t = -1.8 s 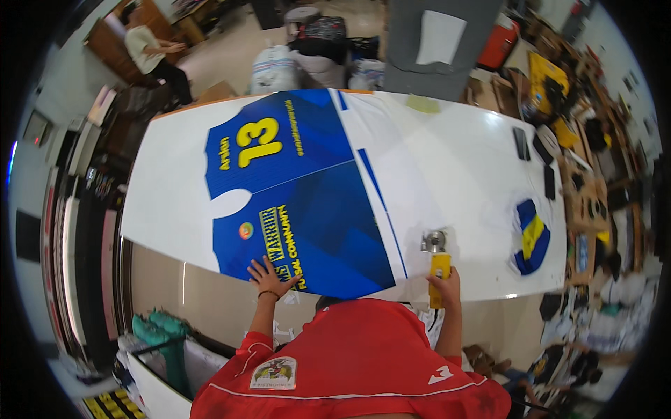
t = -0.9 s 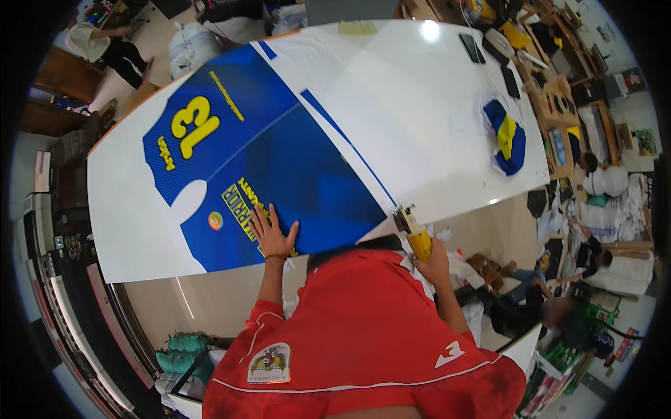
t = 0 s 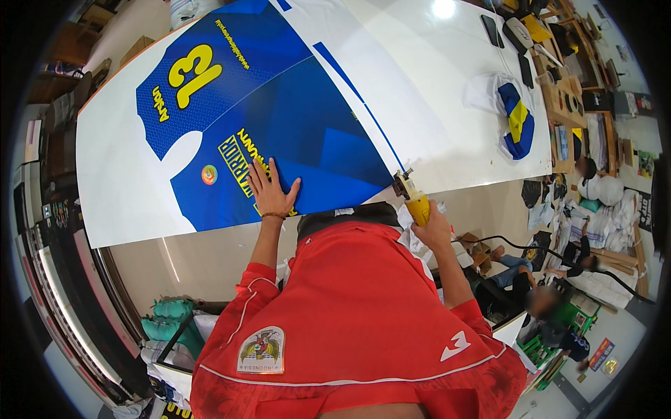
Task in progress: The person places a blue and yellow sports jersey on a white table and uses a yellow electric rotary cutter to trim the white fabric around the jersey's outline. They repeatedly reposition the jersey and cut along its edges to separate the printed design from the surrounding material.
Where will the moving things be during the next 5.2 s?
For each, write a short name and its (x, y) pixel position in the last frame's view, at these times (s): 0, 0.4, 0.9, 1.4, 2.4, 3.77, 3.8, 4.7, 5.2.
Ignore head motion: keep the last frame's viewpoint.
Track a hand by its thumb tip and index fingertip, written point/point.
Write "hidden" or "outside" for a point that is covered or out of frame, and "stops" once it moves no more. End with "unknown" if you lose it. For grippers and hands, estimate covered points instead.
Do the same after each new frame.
yellow electric rotary cutter: (414, 200) (412, 193) (401, 166) (383, 130) (337, 57) (353, 41) (358, 43) (430, 124) (424, 130)
blue jersey front panel with Kims Warrior print: (284, 150) (281, 153) (279, 152) (277, 152) (271, 154) (275, 162) (274, 163) (342, 173) (342, 172)
blue jersey back panel with number 13: (212, 70) (211, 70) (210, 70) (209, 69) (206, 65) (208, 70) (206, 72) (248, 133) (245, 142)
white fabric offcut with blue stripes: (362, 89) (362, 89) (362, 89) (362, 89) (362, 89) (362, 89) (362, 89) (374, 101) (368, 83)
right hand: (415, 224)/(427, 205) (414, 218)/(426, 199) (404, 191)/(416, 173) (386, 156)/(400, 136) (340, 79)/(354, 60) (354, 57)/(359, 46) (362, 62)/(367, 49) (428, 146)/(433, 132) (419, 151)/(427, 136)

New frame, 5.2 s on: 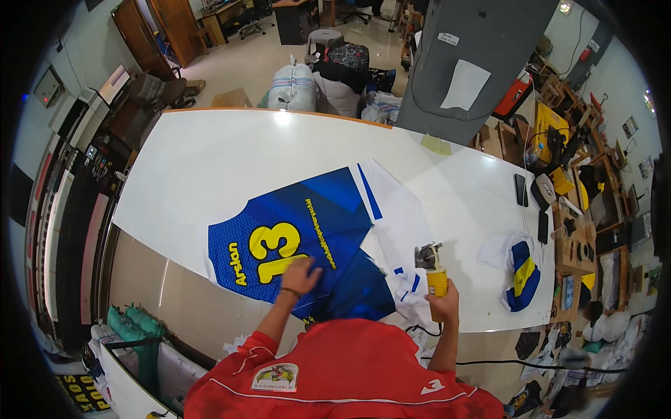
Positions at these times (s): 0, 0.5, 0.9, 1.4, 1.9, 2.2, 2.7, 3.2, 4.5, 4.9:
yellow electric rotary cutter: (436, 279) (399, 272) (406, 265) (388, 251) (388, 240) (389, 245) (387, 240) (379, 218) (424, 251) (454, 330)
white fabric offcut with blue stripes: (404, 246) (404, 246) (404, 246) (404, 246) (404, 246) (404, 246) (404, 246) (404, 246) (418, 283) (423, 346)
left hand: (319, 273)/(312, 260) (364, 291)/(360, 270) (358, 274)/(353, 268) (354, 281)/(350, 277) (355, 281)/(349, 279) (355, 281)/(349, 280) (355, 281)/(349, 280) (355, 282)/(350, 280) (351, 304)/(351, 283) (355, 282)/(354, 267)
right hand: (427, 295)/(437, 284) (399, 294)/(410, 283) (404, 285)/(418, 276) (392, 273)/(406, 261) (392, 262)/(407, 248) (393, 267)/(408, 253) (391, 263)/(406, 249) (386, 240)/(399, 225) (419, 270)/(424, 259) (440, 343)/(446, 337)

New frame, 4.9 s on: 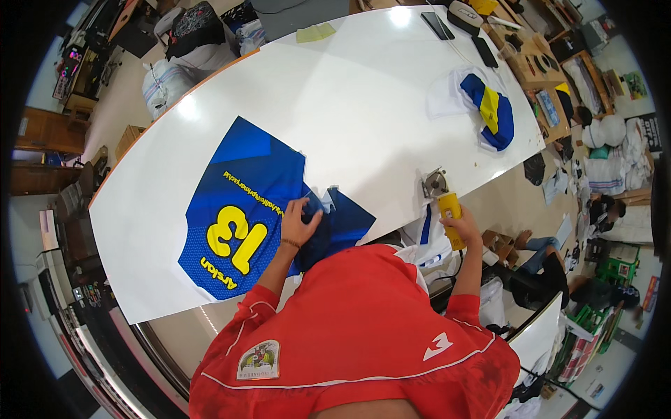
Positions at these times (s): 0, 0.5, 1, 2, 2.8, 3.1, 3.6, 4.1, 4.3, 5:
yellow electric rotary cutter: (447, 204) (424, 153) (419, 139) (419, 139) (419, 139) (414, 126) (421, 131) (409, 148) (386, 147) (401, 189)
blue jersey front panel with Kims Warrior print: (340, 226) (345, 215) (356, 232) (220, 181) (207, 184) (227, 185) (234, 187) (237, 195) (238, 197) (243, 207)
blue jersey back panel with number 13: (244, 213) (242, 212) (271, 216) (343, 87) (303, 88) (314, 99) (318, 100) (318, 106) (317, 108) (321, 113)
white fabric offcut with blue stripes: (428, 233) (423, 246) hidden hidden hidden hidden hidden hidden hidden hidden
left hand: (319, 213)/(308, 200) (327, 204)/(313, 203) (355, 228)/(357, 226) (112, 166)/(110, 152) (206, 271)/(198, 252) (233, 269)/(223, 263) (229, 263)/(222, 275) (234, 280)/(232, 286) (238, 284)/(237, 291) (235, 285)/(223, 290)
right hand: (442, 221)/(446, 210) (426, 167)/(436, 154) (327, 191)/(306, 176) (316, 2)/outside (397, 122)/(385, 111) (411, 133)/(424, 111) (415, 135)/(421, 135) (406, 150)/(408, 145) (384, 155)/(390, 143) (405, 205)/(405, 182)

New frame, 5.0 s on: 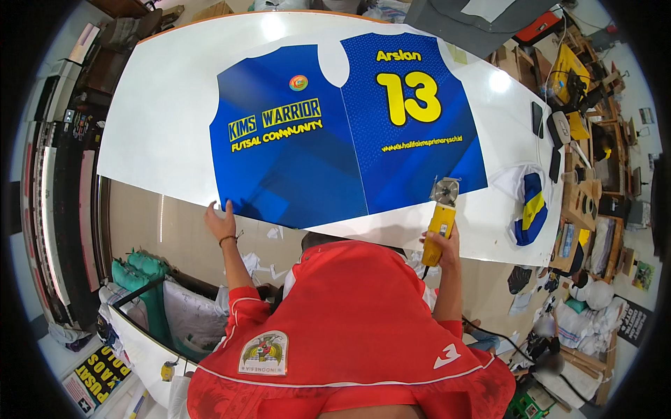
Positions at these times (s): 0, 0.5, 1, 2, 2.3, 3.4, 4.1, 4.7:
yellow electric rotary cutter: (441, 220) (396, 253) (384, 249) (378, 228) (376, 217) (357, 143) (348, 101) (357, 93)
left hand: (229, 203)/(213, 201) (246, 191)/(227, 178) (222, 170)/(209, 172) (229, 170)/(212, 173) (229, 170)/(213, 173) stops
right hand: (430, 235)/(439, 217) (385, 274)/(408, 251) (385, 270)/(404, 243) (381, 246)/(400, 221) (382, 240)/(400, 210) (368, 165)/(387, 139) (362, 124)/(378, 103) (380, 115)/(385, 83)

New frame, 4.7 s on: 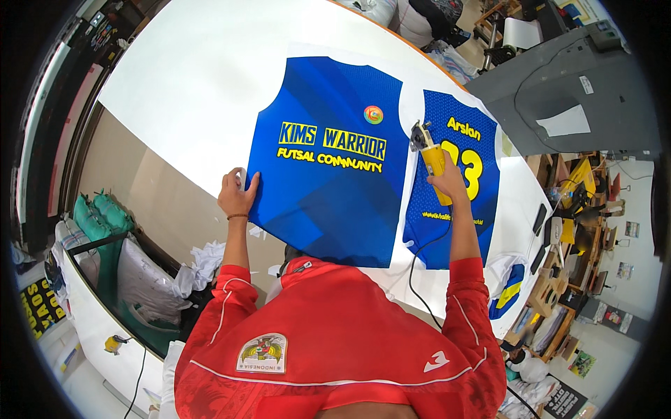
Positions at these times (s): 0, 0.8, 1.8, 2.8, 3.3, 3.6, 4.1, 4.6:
yellow electric rotary cutter: (432, 158) (430, 154) (417, 134) (417, 91) (443, 107) (467, 200) (449, 287) (449, 287)
blue jersey front panel with Kims Warrior print: (329, 161) (330, 161) (327, 161) (327, 151) (330, 154) (334, 159) (327, 135) (355, 124)
left hand: (256, 174)/(240, 170) (255, 174)/(240, 171) (256, 174)/(241, 171) (256, 177)/(241, 173) (253, 176)/(243, 174) (255, 164)/(252, 165) (280, 80)/(256, 78) (408, 249)/(416, 240)
right hand: (430, 179)/(444, 150) (430, 175)/(440, 143) (410, 153)/(426, 132) (408, 102)/(428, 95) (431, 114)/(442, 111) (455, 211)/(467, 199) (439, 289)/(450, 286) (438, 291)/(449, 286)

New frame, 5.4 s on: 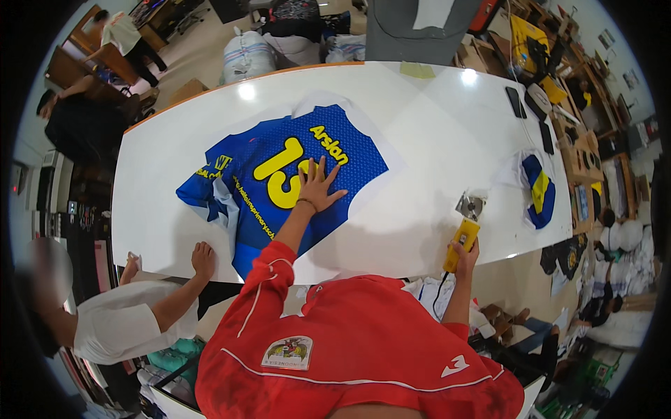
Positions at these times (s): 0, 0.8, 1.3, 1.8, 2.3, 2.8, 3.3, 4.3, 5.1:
yellow electric rotary cutter: (465, 230) (465, 229) (465, 227) (464, 226) (466, 231) (465, 228) (456, 229) (415, 237) (409, 224)
blue jersey back panel with number 13: (294, 178) (309, 181) (336, 195) (334, 193) (330, 196) (323, 190) (325, 196) stops
left hand: (345, 194)/(337, 167) (328, 235)/(326, 230) (387, 210)/(384, 203) (427, 191)/(427, 172) (331, 145)/(315, 121) (359, 239)/(344, 199) (355, 261)/(363, 223) (377, 244)/(381, 232) (366, 244)/(369, 235)
right hand: (455, 244)/(464, 234) (453, 241)/(462, 230) (455, 238)/(463, 227) (452, 238)/(461, 227) (456, 243)/(464, 232) (457, 241)/(463, 231) (445, 244)/(454, 231) (418, 262)/(430, 231) (413, 247)/(420, 219)

